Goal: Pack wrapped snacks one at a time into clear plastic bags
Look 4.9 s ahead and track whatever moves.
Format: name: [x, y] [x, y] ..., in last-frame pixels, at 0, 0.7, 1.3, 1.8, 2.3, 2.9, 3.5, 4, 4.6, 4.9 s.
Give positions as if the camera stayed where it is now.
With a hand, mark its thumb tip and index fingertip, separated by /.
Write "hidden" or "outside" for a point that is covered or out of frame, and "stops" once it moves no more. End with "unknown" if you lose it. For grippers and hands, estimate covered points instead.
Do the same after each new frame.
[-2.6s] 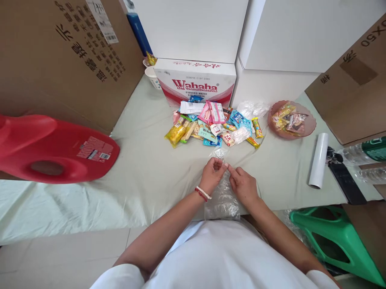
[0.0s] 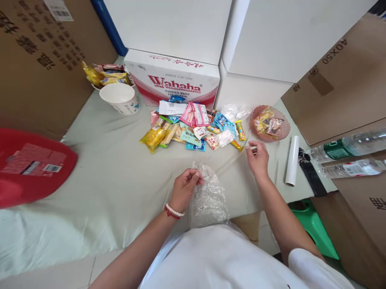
clear plastic bag: [209, 197] [206, 196] [204, 189] [207, 192] [210, 194] [207, 188] [203, 185] [203, 176] [207, 178] [208, 177]
left hand: [202, 172]/[201, 177] [191, 178]/[192, 182] [198, 170]/[198, 175] [206, 176]/[205, 179] [208, 176]/[207, 177] [204, 172]/[204, 173] [160, 162]/[159, 170] [166, 158]/[161, 157] [190, 185]/[182, 189] [186, 200]/[185, 179]
right hand: [246, 148]/[248, 143] [278, 131]/[280, 131] [262, 125]/[262, 124] [208, 174]/[207, 175] [207, 171]/[210, 174] [208, 170]/[208, 174] [237, 156]/[238, 160] [209, 170]/[214, 160] [218, 165]/[219, 163] [231, 156]/[228, 155]

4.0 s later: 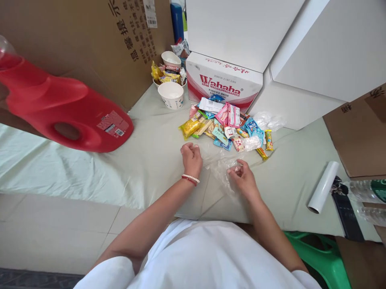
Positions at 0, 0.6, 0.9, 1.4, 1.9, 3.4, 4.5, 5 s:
clear plastic bag: [224, 172] [228, 175] [228, 175] [227, 176] [226, 180] [225, 182] [217, 177] [219, 181]
pink snack packet: [230, 116] [230, 116] [230, 116] [230, 116] [230, 116] [230, 116] [240, 116] [236, 115]
left hand: [197, 146]/[193, 145] [211, 177]/[203, 178] [204, 189]/[207, 170] [204, 186]/[204, 169] [201, 197]/[197, 173] [202, 176]/[203, 160] stops
right hand: [232, 168]/[237, 160] [242, 165]/[242, 165] [256, 161]/[253, 159] [254, 149]/[254, 143] [254, 160]/[250, 156] [245, 141]/[244, 138] [244, 117]/[249, 119] [235, 113]/[245, 112]

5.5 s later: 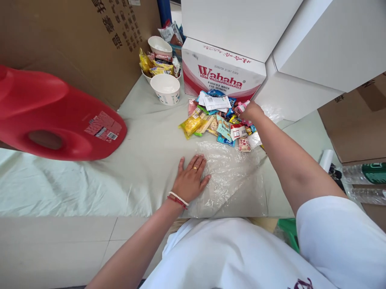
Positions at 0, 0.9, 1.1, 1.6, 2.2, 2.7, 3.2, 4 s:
clear plastic bag: [228, 177] [224, 185] [225, 187] [223, 185] [229, 182] [227, 168] [223, 166] [230, 163]
pink snack packet: [242, 108] [224, 171] [224, 173] [227, 175] [233, 173] [233, 173] [227, 171] [234, 169]
left hand: [209, 175]/[208, 159] [209, 174]/[206, 157] [206, 175]/[205, 159] [202, 177]/[204, 161] [199, 218]/[204, 208] [200, 169]/[196, 174] [193, 162]/[193, 158] [222, 171]/[227, 165]
right hand: [237, 118]/[247, 105] [223, 183]/[224, 159] [224, 183]/[221, 162] [227, 185]/[222, 162] [257, 211]/[251, 204] [253, 163]/[250, 166] [228, 172]/[222, 168] [225, 144]/[225, 144]

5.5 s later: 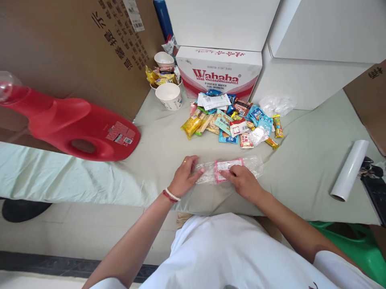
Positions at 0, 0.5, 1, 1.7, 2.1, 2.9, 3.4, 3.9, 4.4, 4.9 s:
clear plastic bag: [229, 169] [237, 168] [242, 168] [227, 165] [247, 172] [281, 135] [299, 115] stops
pink snack packet: [229, 169] [230, 169] [236, 169] [226, 163] [247, 172] [281, 134] [299, 115] stops
clear plastic bag: [258, 136] [258, 136] [258, 136] [258, 136] [258, 136] [258, 136] [257, 133] [248, 146] [240, 151] [231, 143]
left hand: [203, 172]/[202, 163] [218, 169]/[219, 171] [228, 169]/[229, 164] [226, 166]/[221, 167] [253, 183]/[252, 177] [178, 187]/[174, 185] [179, 186]/[177, 185] [223, 165]/[224, 165] [237, 156]/[234, 155] [231, 148]/[228, 150]
right hand: [232, 176]/[220, 173] [233, 179]/[220, 175] [252, 164]/[254, 160] [231, 178]/[225, 165] [247, 179]/[248, 170] unknown

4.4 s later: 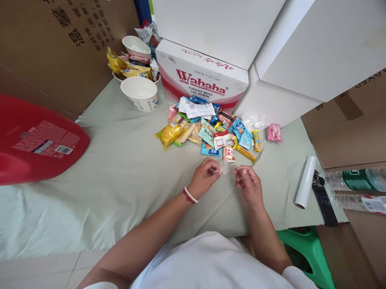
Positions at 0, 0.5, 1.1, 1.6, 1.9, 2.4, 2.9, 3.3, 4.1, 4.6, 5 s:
clear plastic bag: [226, 167] [216, 157] [217, 157] [217, 159] [218, 159] [229, 173] [231, 162] [217, 170] [217, 170] [220, 171] [233, 175]
left hand: [222, 172]/[219, 171] [216, 163]/[212, 164] [216, 165]/[213, 162] [217, 166]/[214, 163] [217, 165]/[214, 164] [224, 175]/[220, 174] [219, 167]/[214, 167] [207, 155]/[202, 161] [202, 151]/[200, 163] [203, 152]/[195, 159] [236, 182]/[234, 179]
right hand: [239, 169]/[236, 170] [276, 171]/[275, 168] [314, 198]/[323, 198] [323, 192]/[323, 193] [316, 196]/[328, 198] [261, 178]/[261, 172] [238, 172]/[240, 173] [224, 186]/[226, 191] [236, 177]/[237, 180] [243, 182]/[243, 186] [250, 179]/[248, 182]

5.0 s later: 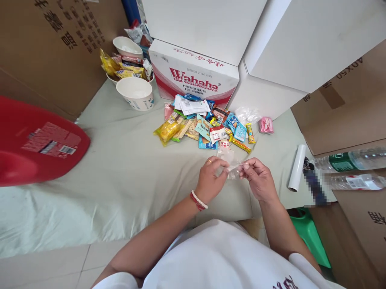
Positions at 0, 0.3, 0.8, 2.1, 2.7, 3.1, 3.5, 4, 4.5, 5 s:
clear plastic bag: [229, 163] [232, 165] [230, 160] [222, 169] [210, 164] [206, 165] [207, 168] [209, 173] [216, 177] [218, 180]
left hand: [232, 169]/[230, 167] [224, 159]/[221, 164] [223, 165]/[218, 163] [199, 153]/[198, 165] [194, 153]/[199, 164] [200, 169]/[197, 174] [187, 163]/[185, 172] [182, 173]/[176, 179] [197, 183]/[202, 173] [195, 190]/[197, 172]
right hand: [244, 164]/[243, 168] [254, 159]/[247, 157] [244, 167]/[236, 163] [250, 160]/[248, 162] [224, 168]/[226, 167] [222, 167]/[223, 167] [235, 166]/[237, 166] [241, 166]/[243, 168] [237, 170]/[238, 172] [249, 139]/[250, 143]

